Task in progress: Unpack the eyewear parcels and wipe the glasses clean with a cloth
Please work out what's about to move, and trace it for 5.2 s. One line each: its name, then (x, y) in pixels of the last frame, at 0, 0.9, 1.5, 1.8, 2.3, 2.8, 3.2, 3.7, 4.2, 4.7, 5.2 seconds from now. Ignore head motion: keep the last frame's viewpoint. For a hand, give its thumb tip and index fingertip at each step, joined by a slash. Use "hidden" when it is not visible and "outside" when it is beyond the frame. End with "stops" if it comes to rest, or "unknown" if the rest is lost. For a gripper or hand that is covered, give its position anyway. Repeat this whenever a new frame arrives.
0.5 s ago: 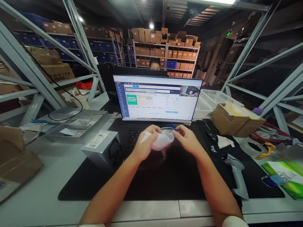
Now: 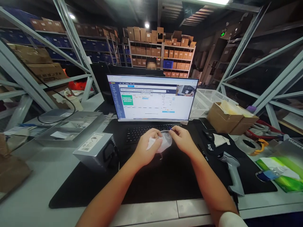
grey drawstring pouch with blue cord: (162, 143) (167, 145) (167, 145) (161, 149) (163, 158) (170, 155) (159, 145) (164, 147) (164, 135) (190, 116) (205, 170)
black Wakening glasses case: hidden hidden hidden hidden hidden hidden hidden hidden (144, 149) (159, 143) (179, 175)
left hand: (160, 139)/(155, 146) (164, 139)/(164, 136) (159, 141)/(151, 150) (152, 144)/(139, 152) (166, 143)/(156, 146) (171, 146)/(159, 148) (146, 128)/(135, 139) (153, 144)/(153, 148) (139, 160)/(136, 163) (159, 162)/(151, 168) (171, 175)/(171, 181)
right hand: (169, 131)/(170, 136) (173, 135)/(174, 141) (175, 132)/(177, 138) (185, 127)/(187, 135) (177, 133)/(177, 144) (193, 126)/(192, 138) (189, 124)/(193, 136) (169, 139)/(168, 135) (179, 123)/(177, 120) (204, 125)/(206, 127) (223, 170)/(221, 164)

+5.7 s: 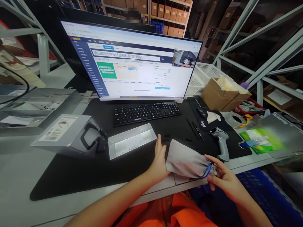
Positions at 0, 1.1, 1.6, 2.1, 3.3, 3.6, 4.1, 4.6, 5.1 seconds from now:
grey drawstring pouch with blue cord: (188, 161) (178, 152) (180, 150) (185, 149) (180, 154) (181, 158) (183, 155) hidden hidden
black Wakening glasses case: (168, 150) (183, 162) (181, 159) (176, 162) (181, 163) (180, 168) (182, 160) (188, 158) (186, 162)
left hand: (179, 165)/(172, 145) (173, 159)/(176, 154) (177, 167)/(178, 157) (174, 164)/(175, 146) (175, 171)/(181, 165) (177, 175)/(184, 172) (176, 170)/(171, 159) (180, 170)/(187, 143) (186, 153)/(186, 151)
right hand: (206, 173)/(202, 157) (188, 148)/(186, 150) (189, 150)/(187, 152) (178, 161)/(166, 149) (192, 160)/(188, 159) (183, 171)/(177, 168) (200, 158)/(193, 151) (200, 157)/(206, 166) (187, 155)/(187, 156)

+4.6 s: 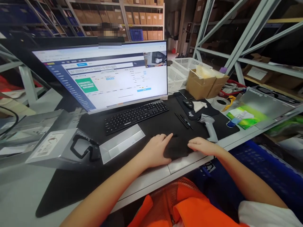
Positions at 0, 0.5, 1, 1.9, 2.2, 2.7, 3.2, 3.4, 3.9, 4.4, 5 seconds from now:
black Wakening glasses case: (178, 148) (174, 151) (171, 149) (130, 139) (113, 142) (117, 132) (123, 139) (121, 140) (124, 141) (124, 145) (123, 147)
silver inner box tray: (122, 143) (122, 143) (122, 143) (122, 143) (122, 143) (122, 143) (122, 143) (122, 143) (127, 151) (122, 156) (121, 157)
silver box sleeve with goggles print: (65, 149) (65, 149) (65, 149) (65, 149) (65, 149) (65, 149) (65, 149) (65, 149) (65, 149) (65, 149) (59, 149)
left hand: (171, 159)/(173, 134) (173, 143)/(174, 141) (161, 140)/(165, 137) (111, 142)/(107, 129) (87, 145)/(81, 140) (87, 140)/(97, 136) (95, 139)/(106, 138) (97, 138)/(105, 137) (103, 146)/(105, 137) (106, 143)/(108, 139) (45, 153)/(1, 169)
right hand: (188, 144)/(195, 150) (172, 144)/(173, 145) (182, 145)/(182, 146) (142, 121)/(145, 123) (138, 134)/(141, 138) (130, 120)/(131, 106) (133, 123)/(133, 122) (132, 126)/(130, 122) (135, 132)/(131, 122) (131, 149)/(125, 135) (133, 156)/(120, 139)

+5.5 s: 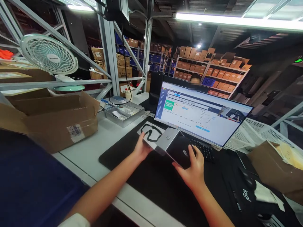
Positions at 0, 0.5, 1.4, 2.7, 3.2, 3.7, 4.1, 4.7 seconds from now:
black Wakening glasses case: (182, 151) (176, 154) (160, 180) (188, 150) (187, 170) (181, 178) (179, 181) (175, 175)
silver inner box tray: (175, 153) (166, 151) (156, 194) (163, 170) (178, 185) (180, 189) (177, 188) (173, 180)
silver box sleeve with goggles print: (152, 136) (148, 134) hidden (145, 132) (145, 132) (145, 132) (145, 132) (146, 130)
right hand: (176, 161)/(190, 145) (170, 165)/(181, 146) (166, 190)/(165, 166) (201, 152)/(203, 157) (200, 167)/(204, 177) (192, 174)/(193, 171) (183, 203)/(188, 181) (171, 188)/(174, 163)

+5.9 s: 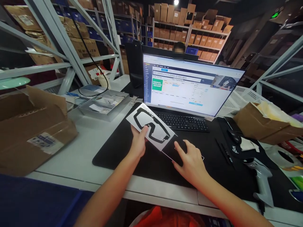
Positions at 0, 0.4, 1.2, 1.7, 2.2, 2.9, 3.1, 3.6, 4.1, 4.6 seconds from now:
silver box sleeve with goggles print: (151, 127) (155, 130) (169, 143) (168, 142) (183, 149) (179, 143) (180, 144) (183, 151) (187, 156) (186, 152)
grey handheld barcode scanner: (262, 180) (262, 180) (262, 180) (262, 180) (260, 174) (244, 181) (238, 184) (224, 175) stops
left hand: (146, 125)/(137, 120) (150, 128)/(144, 124) (167, 146)/(157, 134) (172, 164)/(173, 151) (169, 152)/(168, 135) (167, 146)/(170, 134) (166, 147)/(170, 134) (167, 159)/(174, 139) (172, 166)/(178, 144) (174, 162)/(178, 144)
right hand: (176, 159)/(175, 143) (180, 160)/(188, 141) (185, 154)/(196, 143) (191, 151)/(181, 144) (253, 177)/(261, 183) unknown

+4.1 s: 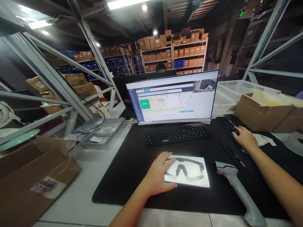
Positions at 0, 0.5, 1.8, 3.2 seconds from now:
silver box sleeve with goggles print: (187, 172) (185, 167) (180, 161) (179, 162)
cream cleaning cloth: (264, 140) (264, 140) (264, 140) (271, 124)
black computer mouse: (238, 132) (239, 131) (245, 131) (241, 133)
left hand: (174, 187)/(175, 159) (174, 182)/(175, 159) (172, 172)/(170, 155) (173, 172)/(169, 155)
right hand: (233, 132)/(235, 127) (235, 132)/(236, 128) (241, 129)/(243, 126) (288, 124)/(294, 125)

